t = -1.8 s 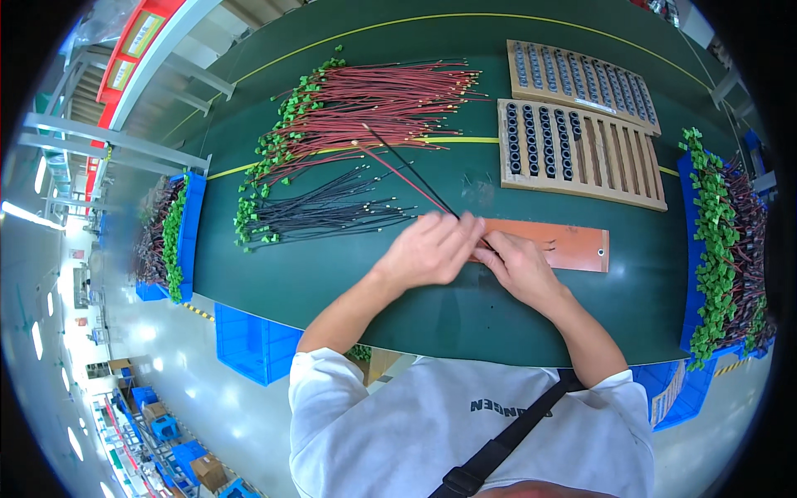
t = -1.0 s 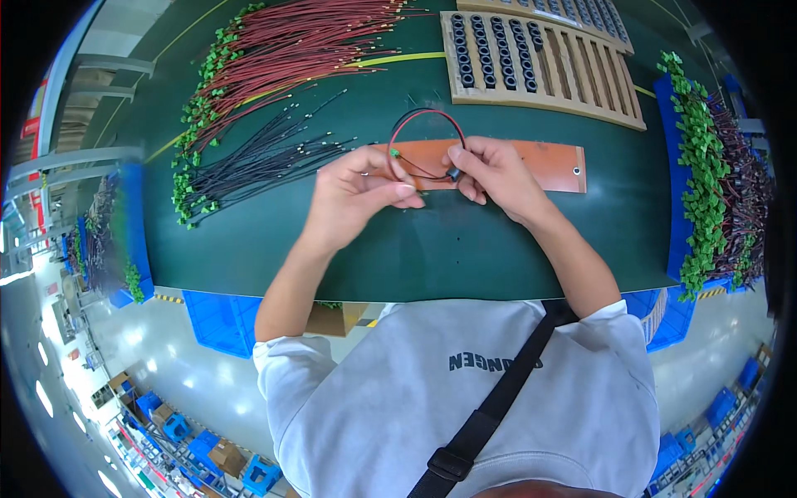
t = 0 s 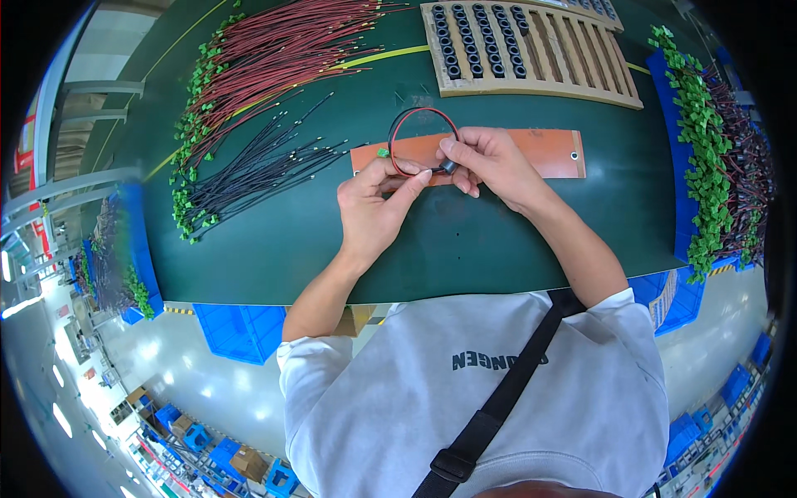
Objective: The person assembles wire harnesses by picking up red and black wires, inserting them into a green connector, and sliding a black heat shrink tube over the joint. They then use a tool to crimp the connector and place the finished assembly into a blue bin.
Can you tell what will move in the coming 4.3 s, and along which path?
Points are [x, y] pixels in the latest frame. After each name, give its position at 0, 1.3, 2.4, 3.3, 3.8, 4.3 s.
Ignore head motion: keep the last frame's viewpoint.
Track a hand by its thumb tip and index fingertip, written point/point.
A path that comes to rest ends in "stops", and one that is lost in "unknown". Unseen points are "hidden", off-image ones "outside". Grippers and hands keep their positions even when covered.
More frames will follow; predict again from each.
red and black wire pair with green connectors and black sleeve: [426, 143] [430, 167] [485, 154] [486, 159] [475, 158] [474, 159]
left hand: [422, 177]/[417, 169] [450, 173]/[443, 148] [485, 153]/[492, 155] [483, 142]/[489, 148] [460, 170]/[458, 158] [458, 166]/[457, 156]
right hand: [444, 141]/[441, 162] [460, 156]/[456, 149] [510, 143]/[502, 142] [507, 143]/[509, 148] [523, 151]/[532, 151] [527, 152]/[539, 159]

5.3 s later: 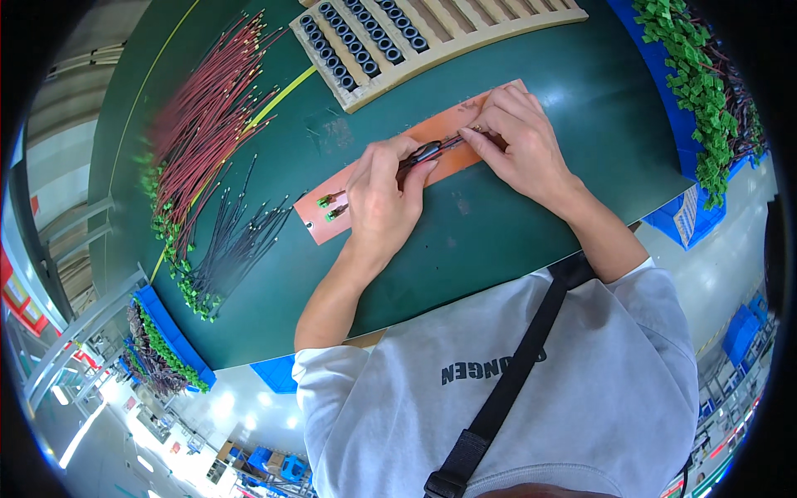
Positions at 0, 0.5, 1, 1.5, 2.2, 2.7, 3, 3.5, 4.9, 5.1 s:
red and black wire pair with green connectors and black sleeve: [425, 152] [438, 148] [489, 123] [494, 108] [487, 102] [433, 143] [426, 171] [417, 176] hidden hidden
left hand: [429, 159]/[414, 148] [438, 154]/[426, 136] [484, 127]/[480, 128] [490, 114]/[487, 129] [487, 112]/[485, 125] [434, 153]/[434, 131] [419, 189]/[423, 159] [414, 190]/[414, 171] [426, 163]/[427, 157] [437, 168]/[437, 159]
right hand: [469, 133]/[483, 130] [496, 111]/[512, 114] [504, 110]/[522, 117] [543, 61]/[531, 75] [495, 90]/[509, 85] [477, 117]/[491, 108] [475, 168]/[486, 150] [472, 144]/[480, 136] unknown

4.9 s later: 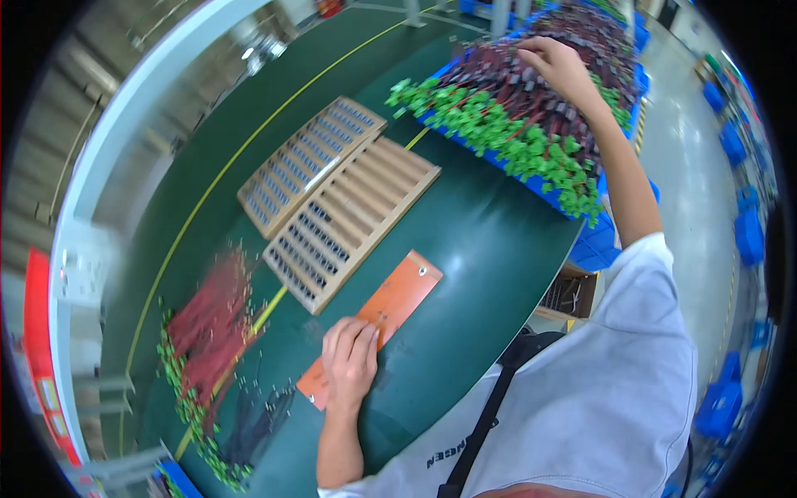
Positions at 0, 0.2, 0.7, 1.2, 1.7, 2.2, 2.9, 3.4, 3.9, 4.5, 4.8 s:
red and black wire pair with green connectors: hidden hidden hidden hidden hidden [239, 434] [262, 389] [292, 336] [323, 332] [354, 338] [353, 341]
black cylindrical sleeve: [326, 218] [326, 218] [340, 187] [338, 190] [336, 196] [336, 197] [330, 202] [321, 240] [368, 217] [355, 230] [342, 254]
left hand: [374, 331]/[372, 327] [383, 332]/[379, 326] [285, 413]/[279, 403] [224, 388]/[222, 378] [226, 424]/[223, 416] [240, 441]/[238, 435] [144, 464]/[138, 457] [281, 350]/[281, 343] [330, 332]/[330, 323] [363, 339]/[360, 337] [375, 333]/[373, 324]
right hand: [521, 54]/[523, 48] [410, 167]/[410, 159] [339, 189]/[346, 180] [338, 191]/[343, 183] [334, 195]/[340, 188] [336, 195]/[341, 188] [333, 205]/[335, 194] [326, 236]/[321, 232] [378, 213]/[362, 221] [368, 217]/[357, 227] [354, 246]/[345, 246]

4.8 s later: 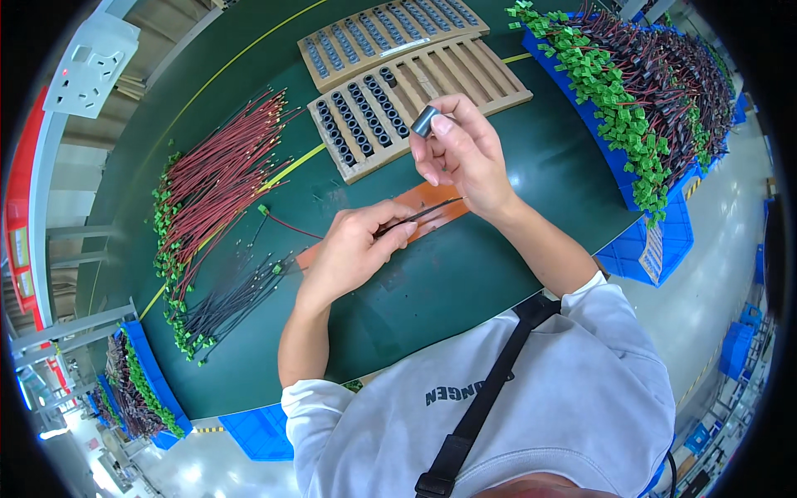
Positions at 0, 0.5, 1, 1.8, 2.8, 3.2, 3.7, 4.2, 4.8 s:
red and black wire pair with green connectors: [384, 228] [346, 208] [354, 199] [384, 170] [389, 210] [376, 211] stops
black cylindrical sleeve: [425, 121] [420, 130] [387, 180] [419, 150] [364, 233] [365, 222] stops
left hand: [414, 226]/[412, 216] [376, 196]/[378, 186] [371, 195]/[354, 176] [347, 209]/[348, 199] [335, 261]/[337, 243] [315, 258]/[312, 245] [323, 262]/[320, 251] [329, 289]/[324, 270] [325, 273]/[323, 261]
right hand: [438, 118]/[424, 117] [427, 138]/[420, 111] [397, 179]/[377, 157] [428, 152]/[392, 144] [374, 220]/[353, 223] [370, 210]/[353, 210] [373, 213]/[358, 214] stops

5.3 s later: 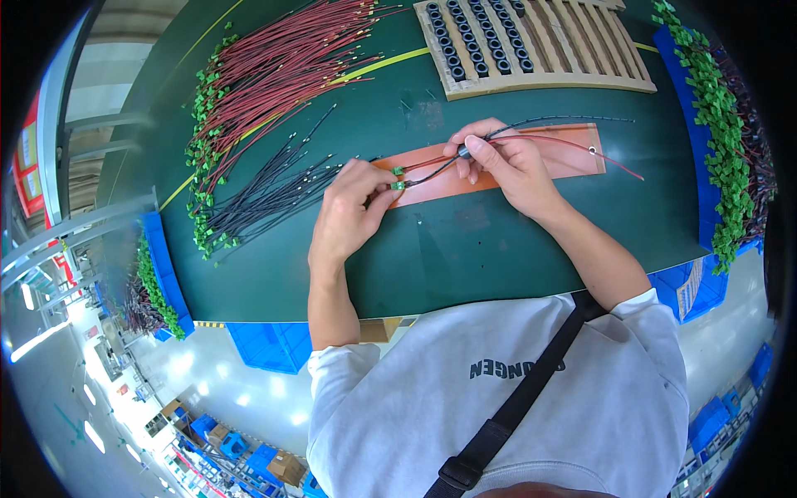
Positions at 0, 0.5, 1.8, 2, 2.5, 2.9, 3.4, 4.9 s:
red and black wire pair with green connectors: [479, 143] [469, 155] [428, 148] [426, 149] [430, 157] [426, 154] [428, 154] [510, 153]
black cylindrical sleeve: [464, 151] [455, 170] [460, 170] [460, 168] [459, 166] [458, 166] [452, 158] hidden
left hand: [395, 193]/[395, 176] [430, 210]/[451, 197] [429, 188]/[421, 180] [429, 180]/[421, 175] [429, 191]/[426, 193] [430, 188]/[424, 188] [450, 177]/[447, 171] [496, 160]/[504, 161]
right hand: [472, 141]/[456, 143] [441, 177]/[442, 168] [451, 147]/[456, 170] [450, 145]/[454, 167] [450, 143]/[452, 162] [449, 144]/[450, 161] [461, 146]/[452, 146] [532, 140]/[531, 149]

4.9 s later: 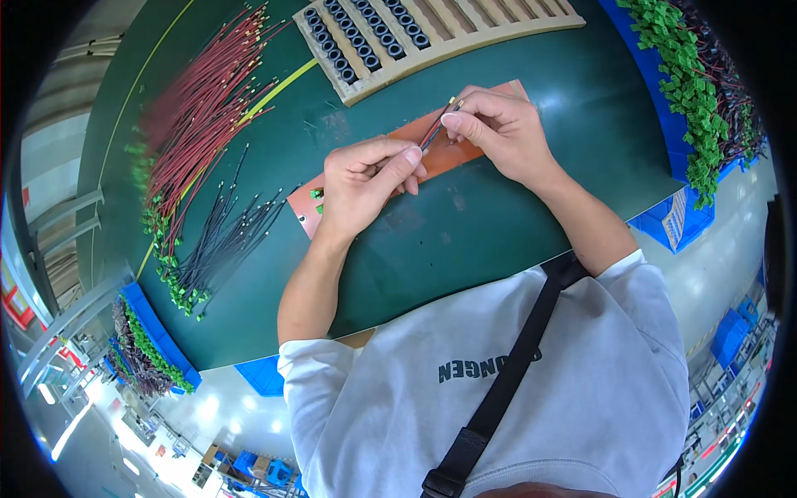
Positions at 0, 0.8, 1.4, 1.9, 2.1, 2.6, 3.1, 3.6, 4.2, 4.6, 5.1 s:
red and black wire pair with green connectors: [426, 142] [406, 162] [405, 159] [409, 159] [413, 156] [436, 140] [444, 136] [488, 118] [443, 135] [447, 144] [436, 149]
black cylindrical sleeve: hidden [389, 172] [389, 165] [393, 167] [400, 161] [426, 143] [435, 142] [431, 142] [427, 142] [426, 149] [421, 160]
left hand: [413, 153]/[423, 151] [364, 163]/[366, 156] [374, 176]/[370, 170] [394, 178]/[383, 176] [401, 169]/[390, 171] [423, 150]/[418, 147] [435, 149]/[427, 127] [480, 123]/[477, 128] [466, 104]/[466, 108] [428, 158]/[434, 138] [427, 175]/[429, 153]
right hand: [445, 121]/[449, 130] [460, 129]/[473, 131] [457, 127]/[476, 131] [463, 123]/[479, 125] [457, 131]/[473, 131] [471, 121]/[487, 122] [498, 100]/[514, 108] [502, 107]/[517, 116] [491, 99]/[507, 105] [501, 124]/[524, 126] [482, 89]/[515, 114]

